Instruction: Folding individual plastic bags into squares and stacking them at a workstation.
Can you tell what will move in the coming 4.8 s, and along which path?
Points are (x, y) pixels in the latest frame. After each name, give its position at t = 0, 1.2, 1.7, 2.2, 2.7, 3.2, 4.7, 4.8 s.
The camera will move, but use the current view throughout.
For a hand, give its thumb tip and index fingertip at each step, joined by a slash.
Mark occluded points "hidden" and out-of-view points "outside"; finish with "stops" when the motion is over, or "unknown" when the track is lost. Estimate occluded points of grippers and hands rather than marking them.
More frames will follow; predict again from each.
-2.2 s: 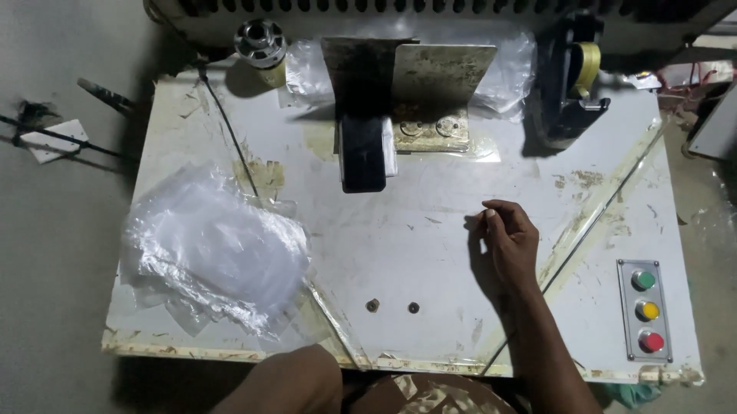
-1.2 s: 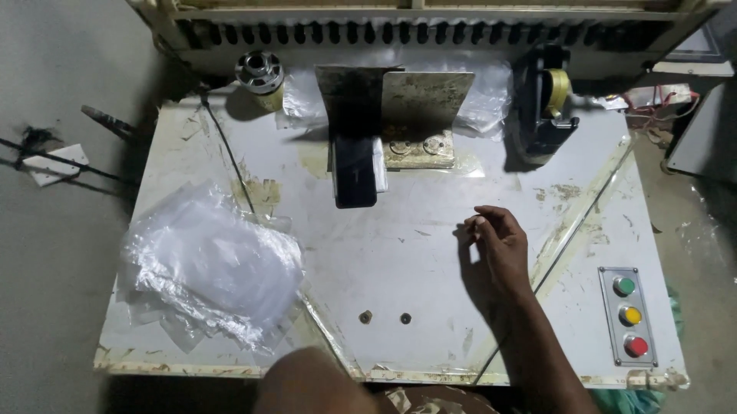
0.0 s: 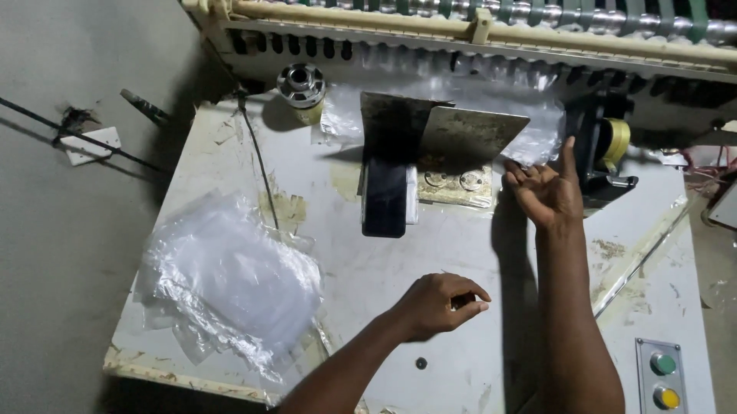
stack of clear plastic bags: (534, 133) (534, 133) (534, 133) (534, 133) (534, 133) (534, 133) (519, 317) (489, 326)
left hand: (484, 308)/(487, 306) (486, 311)/(489, 309) (498, 315)/(501, 312) (500, 317)/(500, 315) (488, 313)/(492, 309) (490, 311)/(490, 306) (532, 350)/(533, 353) (486, 368)/(480, 383)
right hand: (573, 142)/(536, 161) (548, 167)/(533, 166) (542, 176)/(538, 164) (536, 180)/(537, 166) (534, 176)/(533, 166) (588, 133)/(533, 156) outside outside/(568, 398)

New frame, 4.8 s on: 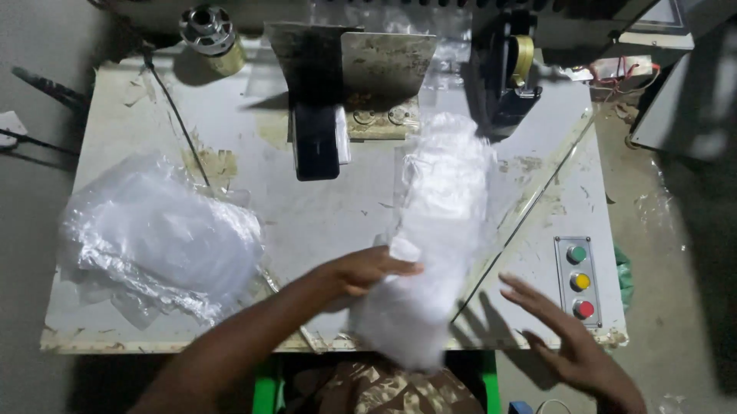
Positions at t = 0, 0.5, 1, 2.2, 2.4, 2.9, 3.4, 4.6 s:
stack of clear plastic bags: (428, 236) (354, 279) (324, 263) (419, 243) (419, 242) (410, 373) (382, 362) (417, 262)
stack of clear plastic bags: hidden (471, 240) (489, 197) (481, 202) stops
left hand: (424, 267)/(423, 284) (328, 270)/(319, 281) (308, 246)/(301, 260) (355, 209)/(366, 221) (336, 216)/(329, 204) (353, 356)/(381, 351) (354, 377)/(371, 379) (195, 253)/(178, 248)
right hand: (516, 332)/(499, 283) (402, 266)/(409, 256) (495, 191)/(513, 187) (412, 263)/(423, 260) (408, 259)/(417, 254) (428, 368)/(424, 357) (406, 391)/(374, 363) (424, 272)/(410, 255)

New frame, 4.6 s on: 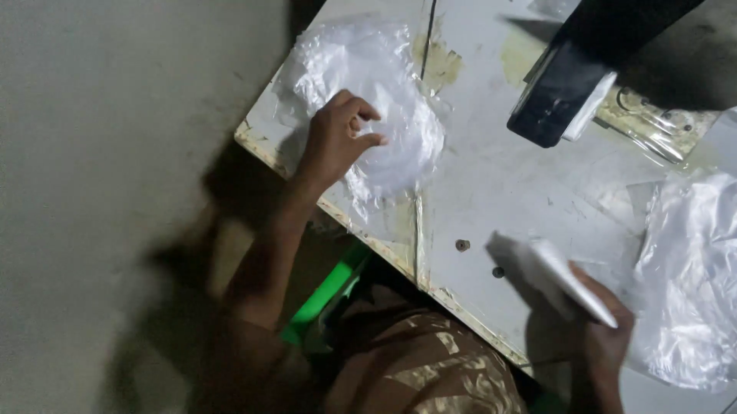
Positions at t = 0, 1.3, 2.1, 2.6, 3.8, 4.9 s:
stack of clear plastic bags: (570, 285) (548, 267) (537, 269) (529, 256) (500, 312) (555, 229)
single clear plastic bag: (368, 115) (563, 230) (556, 276) (537, 260) (512, 314) (567, 231)
left hand: (391, 140)/(383, 126) (567, 261)/(583, 255) (543, 282)/(554, 226) (524, 257)/(540, 218) (517, 296)/(532, 280) (550, 257)/(588, 247)
right hand: (578, 302)/(573, 275) (557, 277)/(572, 273) (606, 280)/(617, 254) (537, 269)/(574, 233) (535, 305)/(535, 281) outside

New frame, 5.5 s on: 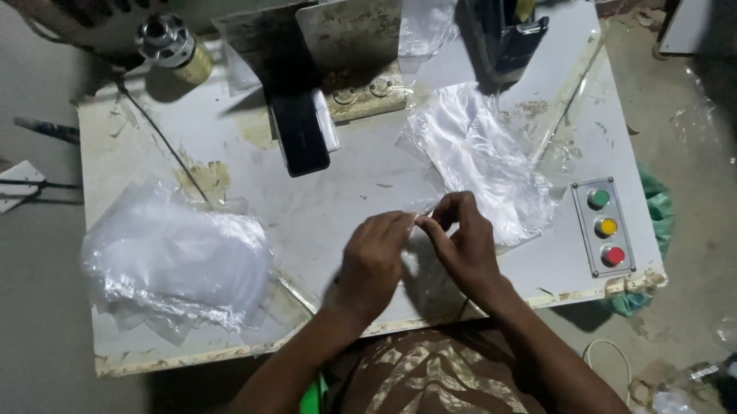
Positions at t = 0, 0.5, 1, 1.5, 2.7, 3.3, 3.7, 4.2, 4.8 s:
stack of clear plastic bags: (412, 236) (346, 187) stops
stack of clear plastic bags: (478, 159) (469, 162) (448, 196) (419, 205) (389, 287) (396, 235) (338, 212) (418, 262) (418, 280)
single clear plastic bag: (412, 236) (348, 194) (348, 194) hidden hidden hidden hidden hidden hidden
single clear plastic bag: hidden hidden hidden hidden hidden hidden (197, 281) (245, 273) (359, 239)
left hand: (399, 228)/(412, 215) (444, 274)/(429, 226) (429, 249)/(438, 236) (414, 260)/(398, 226) (371, 280)/(354, 267) (265, 257)/(240, 230) (192, 269)/(197, 265) (303, 252)/(301, 250) (363, 269)/(369, 232)
right hand: (424, 216)/(442, 209) (483, 163)/(525, 132) (465, 192)/(466, 179) (441, 260)/(445, 216) (418, 285)/(416, 280) (404, 259)/(390, 223) (338, 238)/(341, 216) (415, 260)/(412, 245) (436, 294)/(423, 264)

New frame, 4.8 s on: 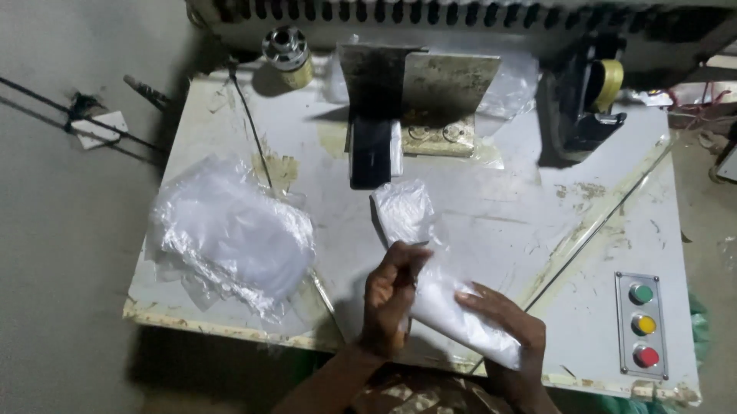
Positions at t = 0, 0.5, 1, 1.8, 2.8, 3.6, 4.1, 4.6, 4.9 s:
stack of clear plastic bags: (463, 313) (475, 296) (458, 289) (458, 296) (449, 307) (458, 336) (474, 249) (486, 250) (496, 244)
single clear plastic bag: (419, 259) (429, 282) (413, 269) (463, 295) (449, 307) (458, 336) (474, 249) (486, 250) (496, 244)
left hand: (418, 286)/(429, 255) (465, 324)/(466, 316) (455, 304)/(459, 292) (462, 306)/(461, 263) (449, 313)/(433, 263) (449, 317)/(462, 285) (458, 271)/(485, 251) (481, 276)/(495, 264) (495, 275)/(505, 271)
right hand: (478, 331)/(469, 299) (480, 302)/(487, 287) (469, 309)/(473, 296) (472, 296)/(458, 292) (462, 318)/(467, 281) (473, 329)/(458, 300) (620, 86)/(614, 120) (590, 153)/(586, 160) (521, 262)/(529, 258)

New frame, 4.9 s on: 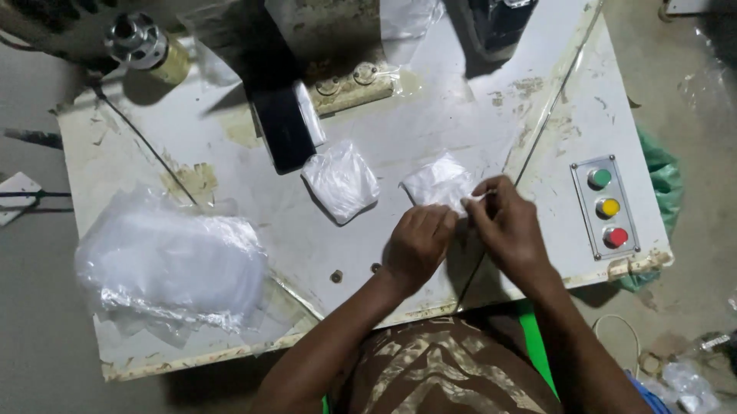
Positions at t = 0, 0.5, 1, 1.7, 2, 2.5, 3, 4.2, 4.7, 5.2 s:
stack of clear plastic bags: (341, 181) (341, 181) (379, 214) (706, 215) hidden hidden hidden hidden hidden hidden
stack of clear plastic bags: (441, 186) (386, 215) (385, 214) (705, 215) hidden hidden hidden hidden hidden hidden
stack of clear plastic bags: (409, 21) (409, 21) (409, 21) (409, 21) (409, 21) (409, 21) (409, 21) outside (459, 29) (412, 229)
single clear plastic bag: (441, 186) (386, 215) hidden hidden hidden hidden hidden hidden hidden hidden
left hand: (449, 218)/(456, 212) (343, 207)/(351, 190) (383, 201)/(377, 197) (460, 211)/(461, 177) (391, 181)/(386, 153) (383, 176)/(374, 150) (380, 181)/(376, 155) (392, 186)/(383, 155) (453, 49)/(453, 64) (397, 238)/(398, 233)
right hand: (470, 197)/(478, 189) (412, 209)/(414, 204) (403, 229)/(399, 207) (676, 244)/(700, 243) (729, 197)/(736, 191) (455, 6)/(436, 45) outside outside (485, 71)/(476, 65) (483, 202)/(455, 171)

